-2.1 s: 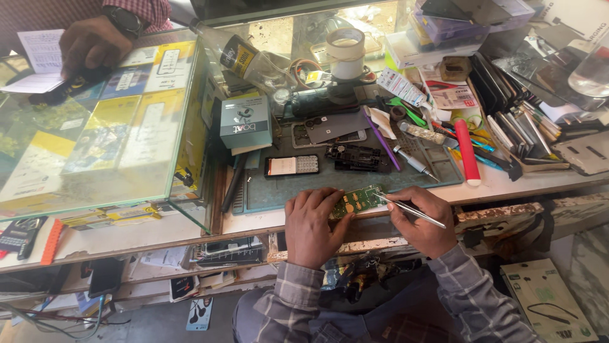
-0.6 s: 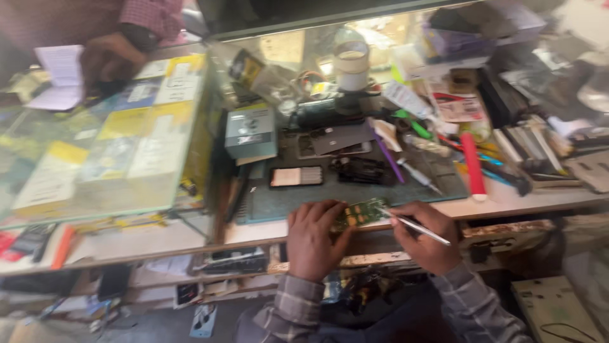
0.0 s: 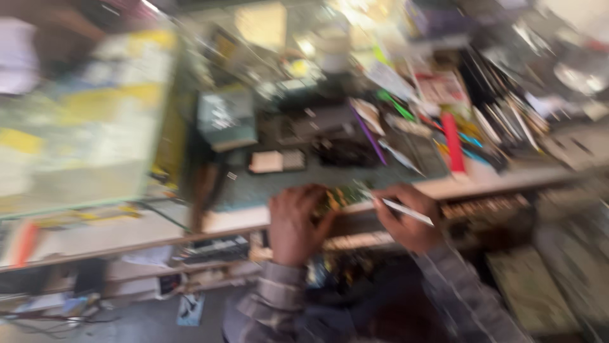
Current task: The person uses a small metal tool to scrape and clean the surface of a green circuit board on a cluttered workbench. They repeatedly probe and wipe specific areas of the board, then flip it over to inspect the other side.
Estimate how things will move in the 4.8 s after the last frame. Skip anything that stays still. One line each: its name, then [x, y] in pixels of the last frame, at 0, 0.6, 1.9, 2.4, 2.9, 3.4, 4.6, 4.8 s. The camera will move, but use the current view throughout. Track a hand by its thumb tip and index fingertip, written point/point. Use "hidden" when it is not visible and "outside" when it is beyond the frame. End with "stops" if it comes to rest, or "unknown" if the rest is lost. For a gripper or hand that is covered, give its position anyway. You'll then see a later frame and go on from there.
metal tweezers: [401, 208] [471, 195] [414, 199] [415, 200] [399, 202] [395, 202] [390, 205] [391, 205]
right hand: [379, 201]/[380, 192] [445, 188]/[471, 162] [410, 188]/[389, 175] [399, 190]/[394, 175] [380, 197]/[381, 188] [374, 196]/[374, 186] [371, 199]/[370, 191] [371, 199]/[372, 193]

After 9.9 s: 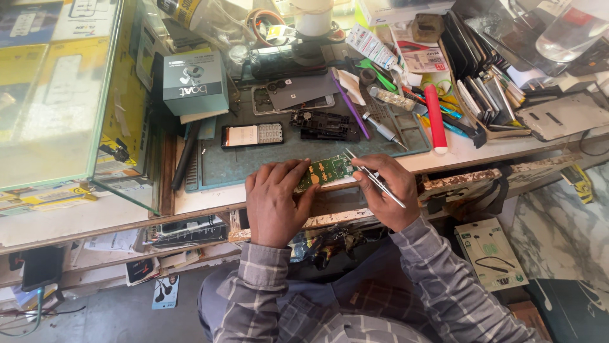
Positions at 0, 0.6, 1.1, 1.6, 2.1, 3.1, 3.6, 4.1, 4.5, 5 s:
green circuit board: [323, 171] [329, 172] [329, 172] [336, 172] [337, 173] [336, 177] [339, 176] [363, 157] [337, 176] [331, 173]
metal tweezers: [376, 180] [405, 134] [408, 130] [411, 126] stops
black keypad phone front housing: [252, 134] [252, 134] [252, 134] [252, 134] [252, 134] [252, 134] [258, 136] [306, 170] [326, 170] [327, 171]
grey-green boAt earbuds box: [195, 83] [195, 83] [195, 83] [195, 83] [208, 80] [198, 66] stops
left hand: [315, 185]/[306, 158] [317, 188]/[308, 161] [317, 186]/[306, 155] [253, 127]/[226, 85] [250, 149]/[242, 107] [239, 129]/[220, 100] [247, 150]/[241, 111] [308, 185]/[298, 128] [309, 192]/[306, 132] [322, 195]/[303, 134]
right hand: [355, 173]/[358, 159] [395, 144]/[400, 126] [374, 147]/[381, 121] [344, 185]/[346, 149] [345, 188]/[346, 149] [345, 194]/[346, 153] [347, 194]/[350, 153] [368, 180]/[377, 149] [348, 194]/[350, 171] [345, 189]/[345, 169]

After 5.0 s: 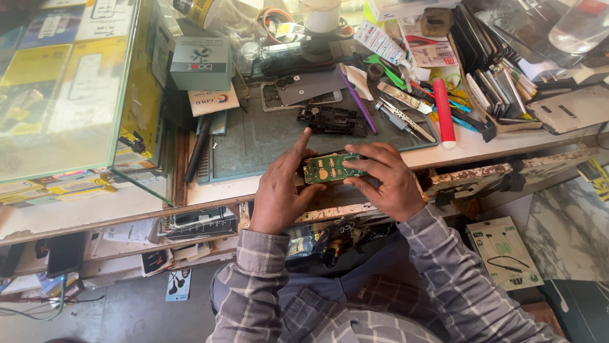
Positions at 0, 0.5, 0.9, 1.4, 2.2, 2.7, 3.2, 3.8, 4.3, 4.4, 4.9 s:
green circuit board: [334, 168] [337, 169] [338, 171] [338, 170] [341, 168] [368, 170] [339, 169] stops
black keypad phone front housing: [328, 164] [335, 170] [337, 172] [337, 171] [340, 170] [339, 170] [338, 170] stops
left hand: [325, 189]/[306, 128] [329, 192]/[313, 132] [327, 190]/[316, 133] [328, 190]/[315, 133] [111, 296]/[281, 147] [121, 270]/[297, 134] [308, 176]/[285, 133] [317, 187]/[307, 152] [316, 182]/[310, 148] [316, 181]/[309, 149] [315, 172]/[306, 153]
right hand: [347, 184]/[347, 164] [348, 182]/[349, 162] [348, 186]/[349, 163] [348, 186]/[356, 154] [352, 188]/[358, 159] [353, 185]/[357, 156] [350, 184]/[356, 156] [349, 185]/[355, 160] stops

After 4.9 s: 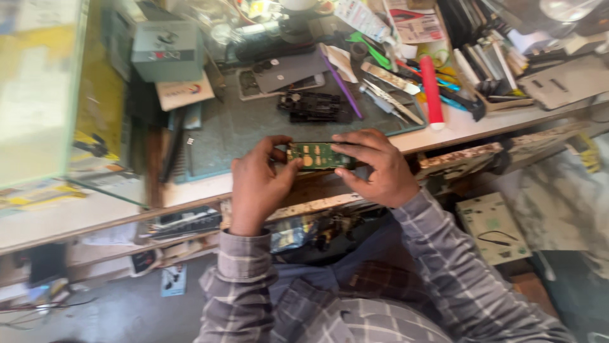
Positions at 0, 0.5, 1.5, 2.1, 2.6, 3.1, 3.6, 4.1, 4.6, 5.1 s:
green circuit board: [320, 155] [321, 154] [322, 150] [331, 152] [333, 173] [329, 179] [332, 181] [332, 177] [321, 140] [322, 139]
black keypad phone front housing: [319, 156] [320, 154] [322, 150] [331, 152] [333, 173] [330, 179] [332, 181] [333, 177] [321, 141] [322, 140]
left hand: [298, 161]/[288, 141] [298, 157]/[290, 139] [299, 149]/[291, 128] [320, 147]/[314, 132] [331, 155]/[314, 94] [331, 166]/[318, 100] [332, 168]/[321, 101] [331, 160]/[326, 105] [305, 130]/[297, 106] [305, 135]/[296, 118]
right hand: [340, 172]/[335, 146] [352, 161]/[341, 139] [352, 155]/[347, 129] [359, 157]/[350, 142] [364, 144]/[350, 132] [341, 150]/[333, 142] [339, 153]/[336, 146] [344, 150]/[335, 138] [332, 177]/[335, 122] [378, 111]/[407, 67]

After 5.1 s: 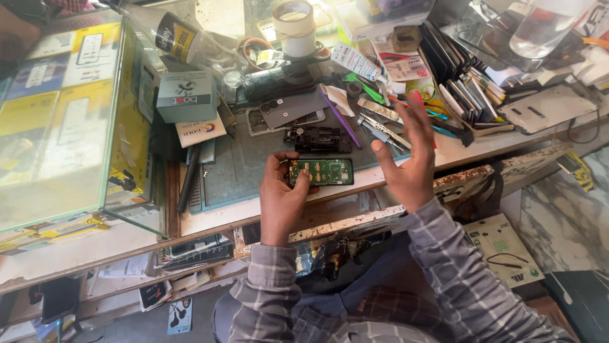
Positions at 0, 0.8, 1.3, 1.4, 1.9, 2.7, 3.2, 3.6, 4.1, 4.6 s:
green circuit board: [321, 171] [298, 172] [295, 169] stops
black keypad phone front housing: [321, 172] [298, 172] [295, 170] stops
left hand: [304, 169]/[295, 154] [287, 173]/[276, 158] [284, 172]/[274, 159] [284, 173]/[274, 161] [282, 173]/[277, 159] [280, 174]/[274, 158] stops
right hand: [368, 145]/[390, 107] [372, 148]/[368, 138] [358, 161]/[381, 122] [358, 164]/[398, 119] [352, 169]/[385, 123] [350, 169]/[381, 120] [354, 168]/[391, 116] [432, 185]/[418, 107] [363, 201]/[375, 127] [390, 160]/[410, 107]

